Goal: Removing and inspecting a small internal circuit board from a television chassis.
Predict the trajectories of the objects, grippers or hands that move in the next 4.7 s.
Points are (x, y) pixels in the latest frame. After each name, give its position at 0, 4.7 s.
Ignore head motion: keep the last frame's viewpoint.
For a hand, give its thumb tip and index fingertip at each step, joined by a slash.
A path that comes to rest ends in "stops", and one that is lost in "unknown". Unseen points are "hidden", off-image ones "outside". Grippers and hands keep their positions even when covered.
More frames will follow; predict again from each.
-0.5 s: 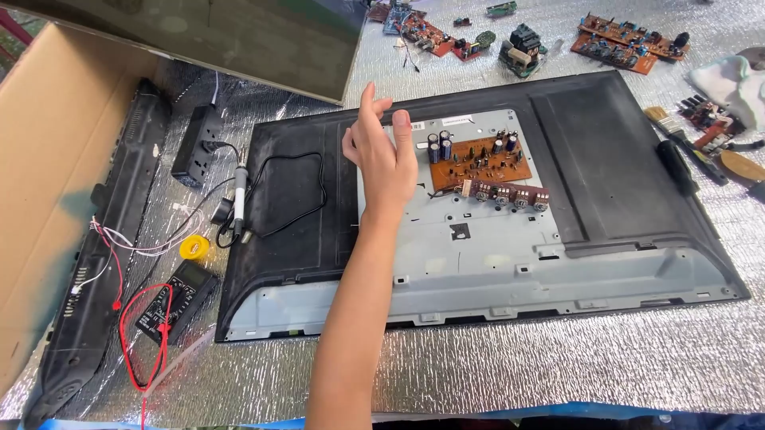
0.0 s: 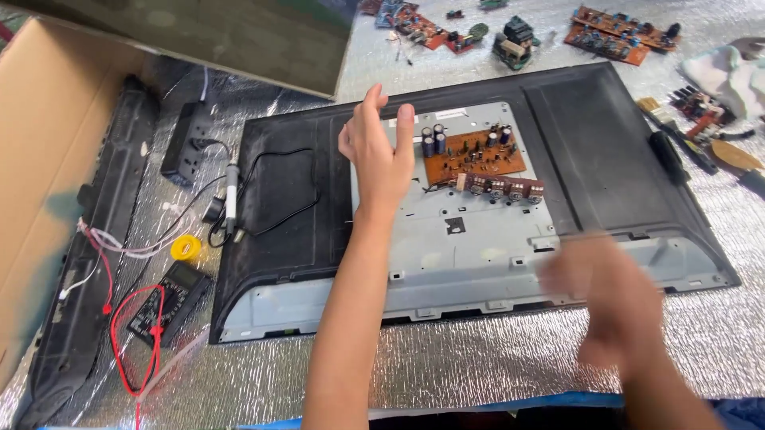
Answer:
right hand: (543, 279)/(536, 238) (532, 207)/(533, 178)

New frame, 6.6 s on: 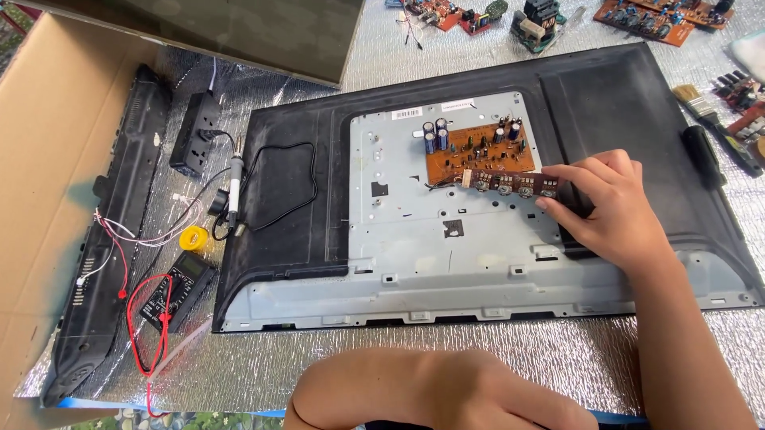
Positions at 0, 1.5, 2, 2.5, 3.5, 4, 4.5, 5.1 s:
narrow brown circuit board with four potentiometers: (510, 184) (515, 185) (516, 188) (515, 191) (514, 195) (515, 195) (514, 204) (515, 201)
right hand: (542, 205)/(545, 177) (544, 193)/(545, 176) (543, 205)/(536, 190) (547, 199)/(536, 191) (541, 205)/(537, 201) stops

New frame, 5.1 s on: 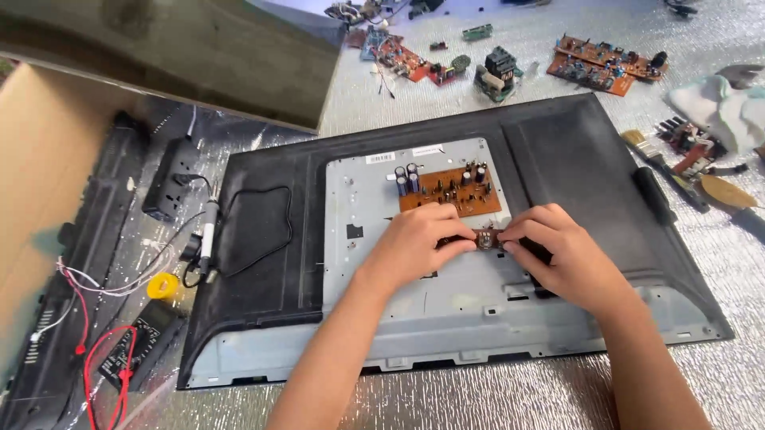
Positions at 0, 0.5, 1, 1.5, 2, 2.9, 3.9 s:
narrow brown circuit board with four potentiometers: (480, 239) (479, 231) (479, 231) (479, 236) (479, 236) (478, 235) (489, 223)
left hand: (472, 246)/(471, 239) (471, 238)/(470, 231) (470, 240)/(470, 234) (471, 241)/(469, 237) (473, 245)/(464, 237) (468, 238)/(463, 239) (461, 236)/(462, 218)
right hand: (507, 247)/(500, 243) (506, 242)/(500, 238) (505, 243)/(500, 241) (507, 243)/(498, 241) (507, 245)/(504, 238) (505, 246)/(497, 232) (530, 227)/(529, 211)

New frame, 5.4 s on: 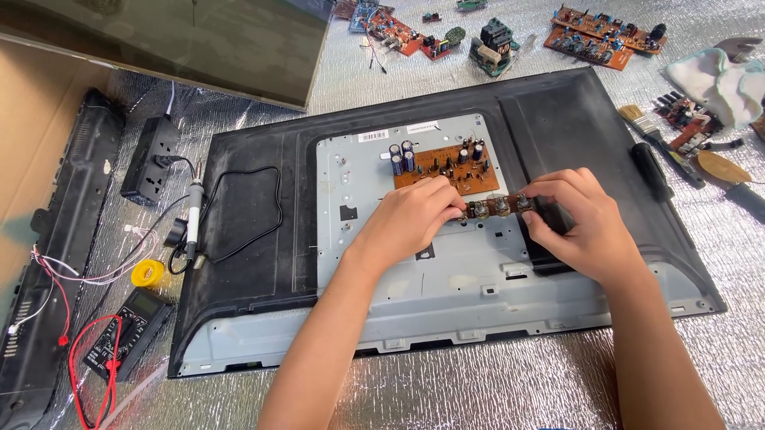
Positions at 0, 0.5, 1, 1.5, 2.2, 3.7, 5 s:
narrow brown circuit board with four potentiometers: (488, 207) (500, 199) (509, 204) (511, 206) (514, 206) (510, 208) (531, 191)
left hand: (457, 210)/(455, 210) (466, 208)/(465, 207) (480, 212)/(470, 217) (482, 216)/(470, 221) (480, 216)/(467, 229) (480, 230)/(478, 225) (492, 210)/(496, 183)
right hand: (530, 215)/(527, 199) (547, 196)/(540, 175) (524, 206)/(540, 172) (523, 203)/(542, 172) (517, 210)/(540, 174) (516, 204)/(538, 171) (526, 205)/(535, 172)

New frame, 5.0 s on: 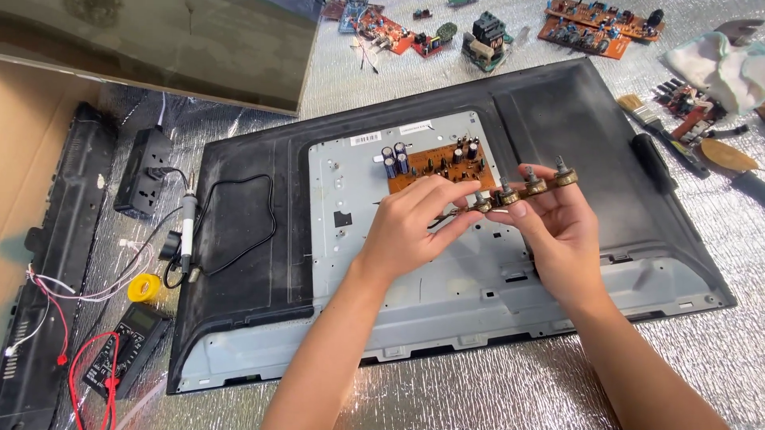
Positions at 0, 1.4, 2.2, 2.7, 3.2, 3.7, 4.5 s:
narrow brown circuit board with four potentiometers: (521, 192) (511, 204) (511, 209) (527, 207) (537, 201) (521, 215) (523, 199)
left hand: (481, 214)/(483, 186) (469, 199)/(478, 198) (472, 205)/(481, 207) (473, 211)/(486, 204) (489, 243)/(491, 214) (478, 222)/(474, 214) (476, 209)/(478, 214)
right hand: (518, 206)/(526, 172) (500, 221)/(513, 175) (503, 222)/(515, 177) (518, 215)/(525, 174) (541, 207)/(535, 175) (514, 218)/(516, 182) (529, 206)/(531, 177)

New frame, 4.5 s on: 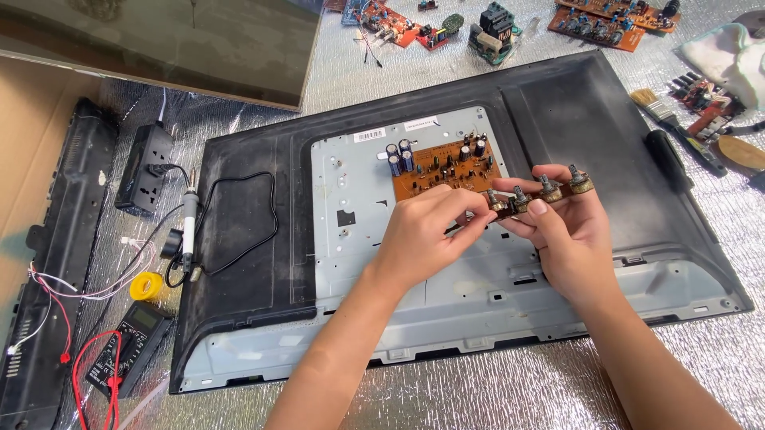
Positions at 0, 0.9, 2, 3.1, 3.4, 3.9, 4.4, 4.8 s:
narrow brown circuit board with four potentiometers: (534, 198) (544, 193) (560, 191) (569, 211) (567, 214) (570, 199) (567, 194) (565, 193)
left hand: (484, 209)/(487, 214) (492, 214)/(502, 211) (437, 202)/(439, 142) (332, 251)/(425, 214) (391, 250)/(440, 221) (497, 222)/(513, 201) (496, 222)/(511, 192) (497, 225)/(509, 176)
right hand: (539, 205)/(541, 175) (542, 198)/(553, 175) (555, 196)/(572, 178) (579, 216)/(580, 171) (577, 221)/(576, 172) (580, 200)/(590, 163) (573, 196)/(581, 162) (575, 195)/(582, 161)

